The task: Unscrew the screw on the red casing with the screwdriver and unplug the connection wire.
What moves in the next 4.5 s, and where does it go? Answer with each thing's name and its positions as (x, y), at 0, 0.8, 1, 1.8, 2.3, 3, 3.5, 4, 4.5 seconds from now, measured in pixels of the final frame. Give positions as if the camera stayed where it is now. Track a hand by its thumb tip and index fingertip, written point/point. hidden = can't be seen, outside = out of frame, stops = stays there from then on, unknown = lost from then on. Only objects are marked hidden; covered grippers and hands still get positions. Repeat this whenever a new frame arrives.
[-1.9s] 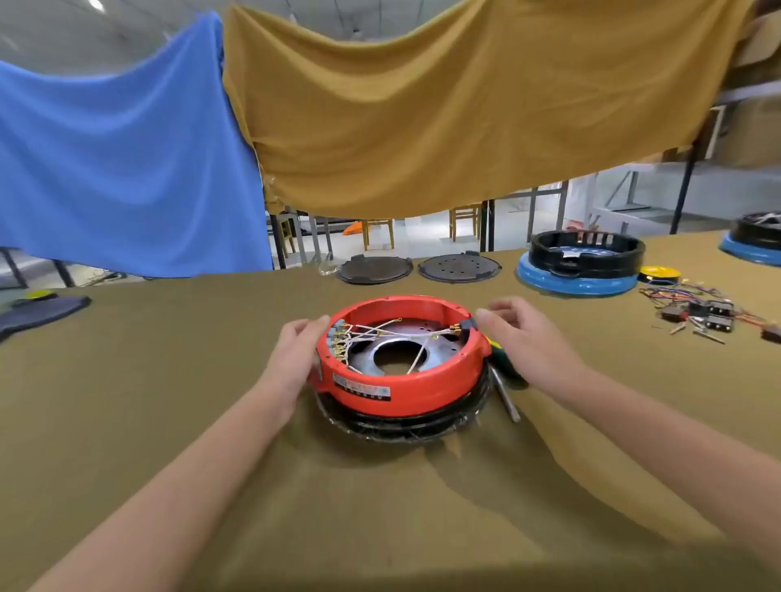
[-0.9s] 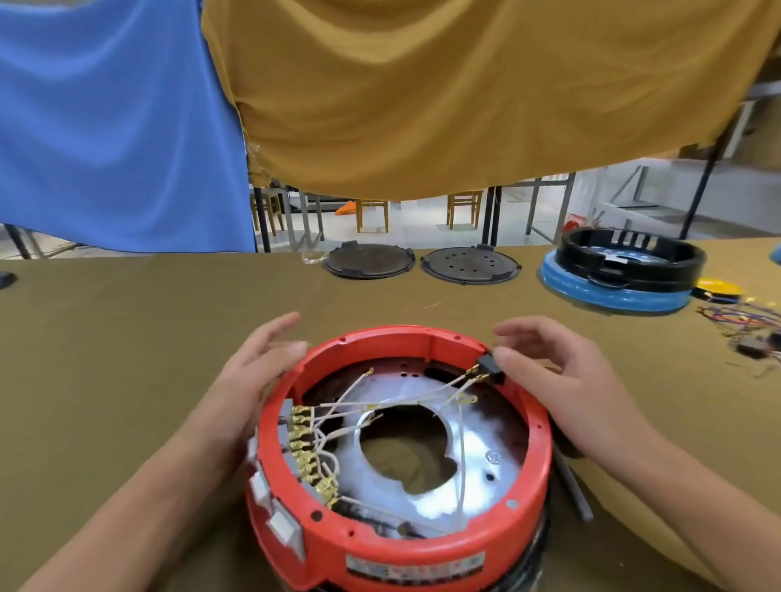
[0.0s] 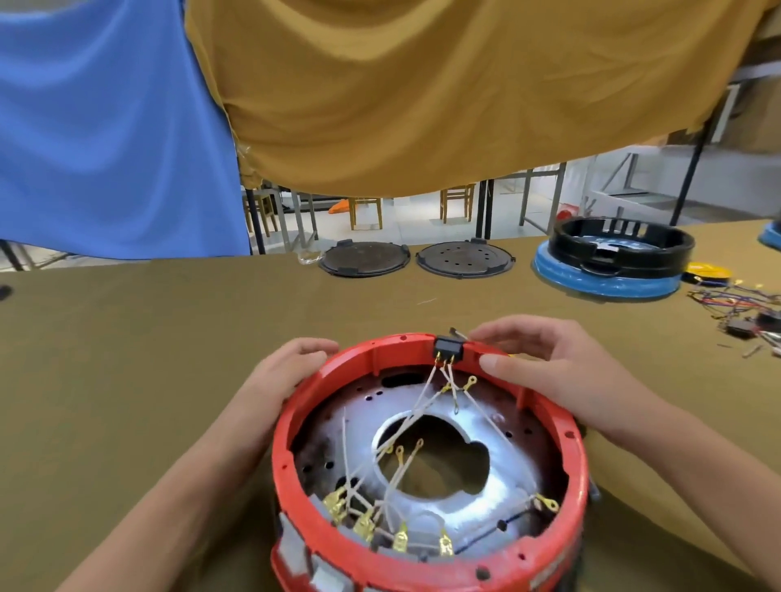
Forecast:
red round casing: (427, 464) (434, 455) (449, 451) (430, 471) (437, 468) (447, 472) stops
green and yellow screwdriver: (569, 405) (569, 405) (569, 405) (569, 405) (567, 378) (552, 355) (552, 358) (562, 386) (562, 386)
short white wire with brass terminals: (453, 387) (415, 392) (415, 389) (423, 408) (423, 408) hidden hidden (461, 322) (586, 323)
left hand: (335, 359)/(348, 354) (322, 392)/(362, 352) (335, 394)/(366, 365) (343, 389)/(367, 356) (345, 363)/(369, 346) (462, 416)/(435, 399) (428, 387)/(426, 405) (464, 307)/(474, 313) (542, 315)/(523, 333)
right hand: (479, 363)/(467, 341) (395, 356)/(412, 373) (391, 357)/(410, 374) (553, 299)/(546, 323) (553, 376)/(566, 396) (563, 356)/(562, 365) (558, 358)/(557, 361) (542, 351)/(548, 354) (597, 305)/(592, 295)

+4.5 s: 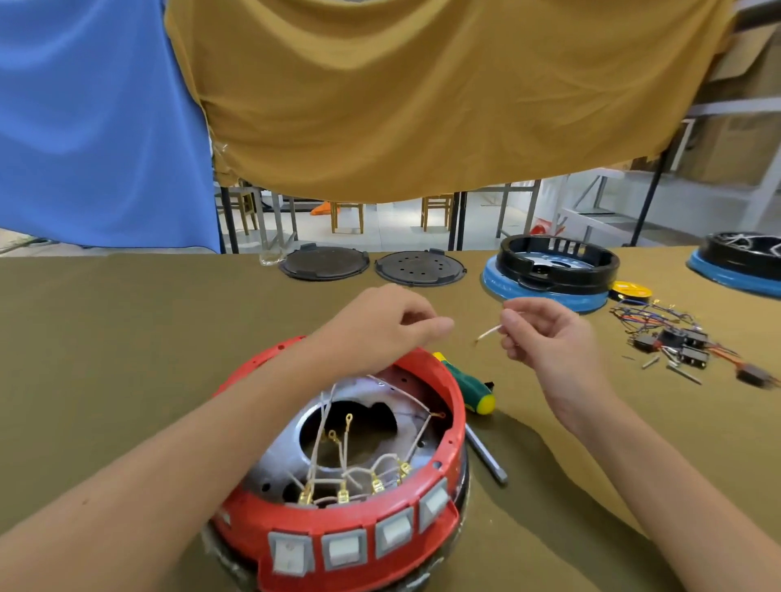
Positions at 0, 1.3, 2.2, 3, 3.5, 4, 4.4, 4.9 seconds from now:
slim gray screwdriver: (484, 453) (461, 343) (357, 350) (359, 352) (368, 352) (370, 351) (368, 351) (362, 359)
short white wire with brass terminals: (491, 332) (477, 414) stops
left hand: (449, 323)/(436, 338) (304, 352)/(330, 343) (335, 370)/(330, 378) (346, 365)/(340, 375) (346, 364)/(343, 372) (347, 365)/(343, 377) (346, 366)/(343, 375) (346, 366)/(338, 379)
right hand: (504, 316)/(502, 307) (489, 351)/(479, 370) (366, 340)/(351, 351) (376, 334)/(355, 345) (371, 349)/(361, 352) (375, 340)/(362, 348) (372, 344)/(359, 348) (367, 354)/(354, 355)

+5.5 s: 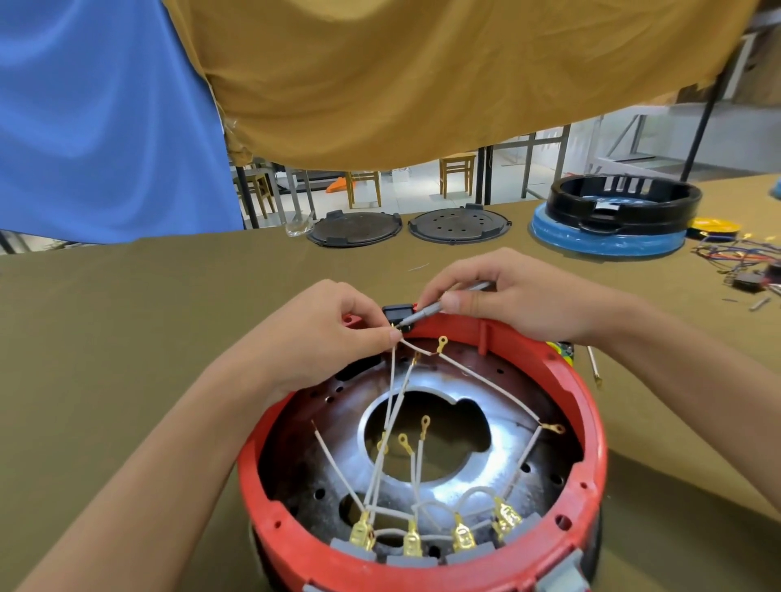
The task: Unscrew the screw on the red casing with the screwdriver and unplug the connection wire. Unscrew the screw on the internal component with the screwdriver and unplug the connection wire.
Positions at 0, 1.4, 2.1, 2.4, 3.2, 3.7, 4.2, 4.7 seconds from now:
slim gray screwdriver: (442, 305) (442, 306) (435, 312) (438, 314) (450, 222) (569, 197) (580, 268) (566, 280)
longer white wire with brass terminals: (392, 385) (389, 387) (389, 404) (381, 400) (366, 359) (550, 280) (591, 375) (579, 372)
left hand: (407, 330)/(394, 348) (404, 334)/(389, 353) (401, 351)/(388, 367) (397, 345)/(385, 360) (417, 303)/(415, 320) (394, 292)/(413, 304) (388, 327)/(417, 320) (387, 328)/(418, 321)
right hand: (438, 298)/(422, 309) (439, 296)/(420, 304) (430, 307)/(412, 311) (435, 308)/(412, 311) (410, 292)/(450, 275) (514, 245)/(555, 223) (583, 327)/(584, 291) (575, 336)/(577, 307)

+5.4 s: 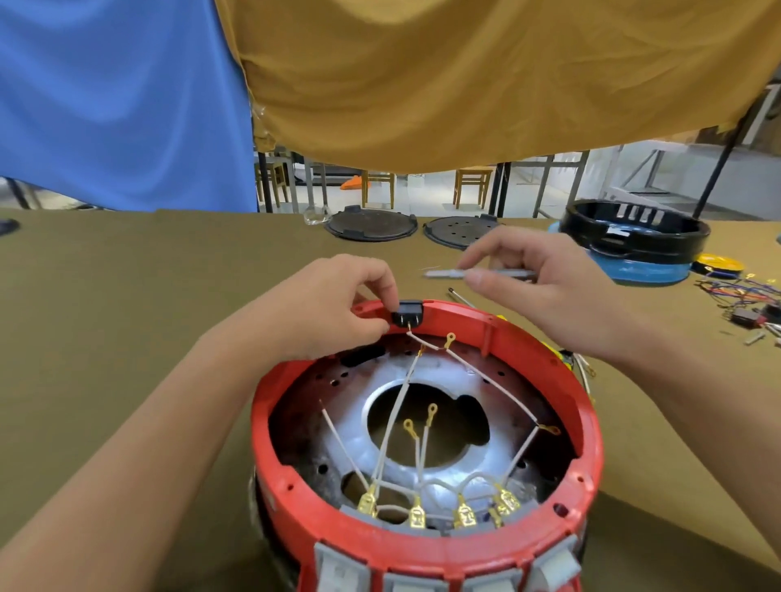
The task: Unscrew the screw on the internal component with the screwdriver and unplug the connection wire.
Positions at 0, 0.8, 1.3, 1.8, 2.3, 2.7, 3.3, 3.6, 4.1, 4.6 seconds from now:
red round casing: (425, 439) (370, 411) (351, 359) (383, 404) (386, 410) (409, 426) (428, 433) stops
slim gray screwdriver: (481, 273) (463, 289) (478, 271) (477, 279) (471, 284) (481, 291) (431, 268) (439, 282) (441, 287) (413, 271)
left hand: (390, 321)/(399, 311) (340, 304)/(375, 264) (258, 306)/(243, 301) (319, 267)/(297, 297) (327, 294)/(353, 279) (354, 305)/(370, 286) (377, 315)/(375, 300) (383, 318)/(386, 300) (390, 325)/(393, 300) (402, 335)/(377, 313)
right hand: (466, 271)/(462, 271) (451, 289)/(431, 281) (480, 265)/(459, 254) (474, 273)/(453, 263) (467, 289)/(447, 268) (459, 293)/(455, 289) (410, 266)/(409, 272) (415, 277)/(431, 293) (410, 292)/(422, 300) (374, 247)/(398, 299)

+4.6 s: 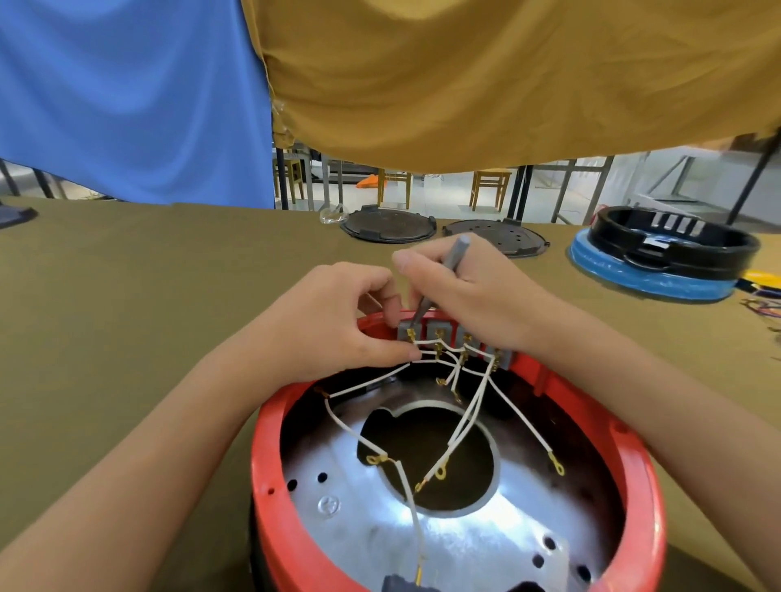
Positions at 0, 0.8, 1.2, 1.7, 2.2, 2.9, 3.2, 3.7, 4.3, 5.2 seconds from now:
left hand: (424, 352)/(397, 326) (419, 350)/(406, 339) (421, 348)/(408, 337) (421, 349)/(402, 334) (423, 348)/(407, 334) (422, 347)/(408, 333) (423, 344)/(408, 331) (420, 344)/(413, 337) (426, 354)/(427, 356) (428, 355)/(408, 329)
right hand: (397, 253)/(421, 311) (407, 246)/(423, 304) (409, 246)/(418, 300) (407, 253)/(424, 303) (409, 249)/(423, 303) (396, 254)/(413, 296) (405, 244)/(421, 299) (397, 256)/(413, 294) (396, 252)/(413, 301) (398, 251)/(414, 300)

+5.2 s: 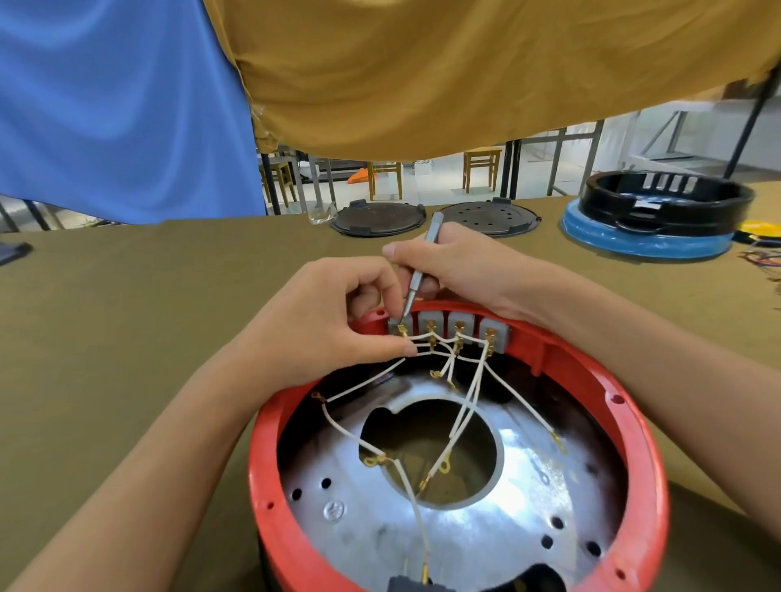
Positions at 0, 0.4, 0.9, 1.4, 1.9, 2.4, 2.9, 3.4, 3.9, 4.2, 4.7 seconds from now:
slim gray screwdriver: (422, 264) (419, 262) (467, 254) (457, 258) (456, 259) (439, 267) (465, 263) (442, 266) (448, 270) (451, 266) (508, 268)
left hand: (419, 345)/(396, 321) (418, 344)/(389, 333) (423, 346)/(429, 330) (425, 342)/(434, 337) (422, 345)/(434, 339) (427, 344)/(439, 341) (429, 344)/(438, 341) (448, 349)/(434, 350) (442, 349)/(431, 354) (442, 349)/(428, 353) (457, 358)/(468, 350)
right hand: (380, 244)/(401, 292) (377, 248)/(401, 291) (424, 231)/(441, 286) (414, 236)/(438, 291) (415, 234)/(436, 290) (401, 259)/(428, 287) (426, 221)/(451, 278) (398, 238)/(431, 276) (405, 248)/(435, 282) (408, 240)/(435, 278) (465, 230)/(493, 284)

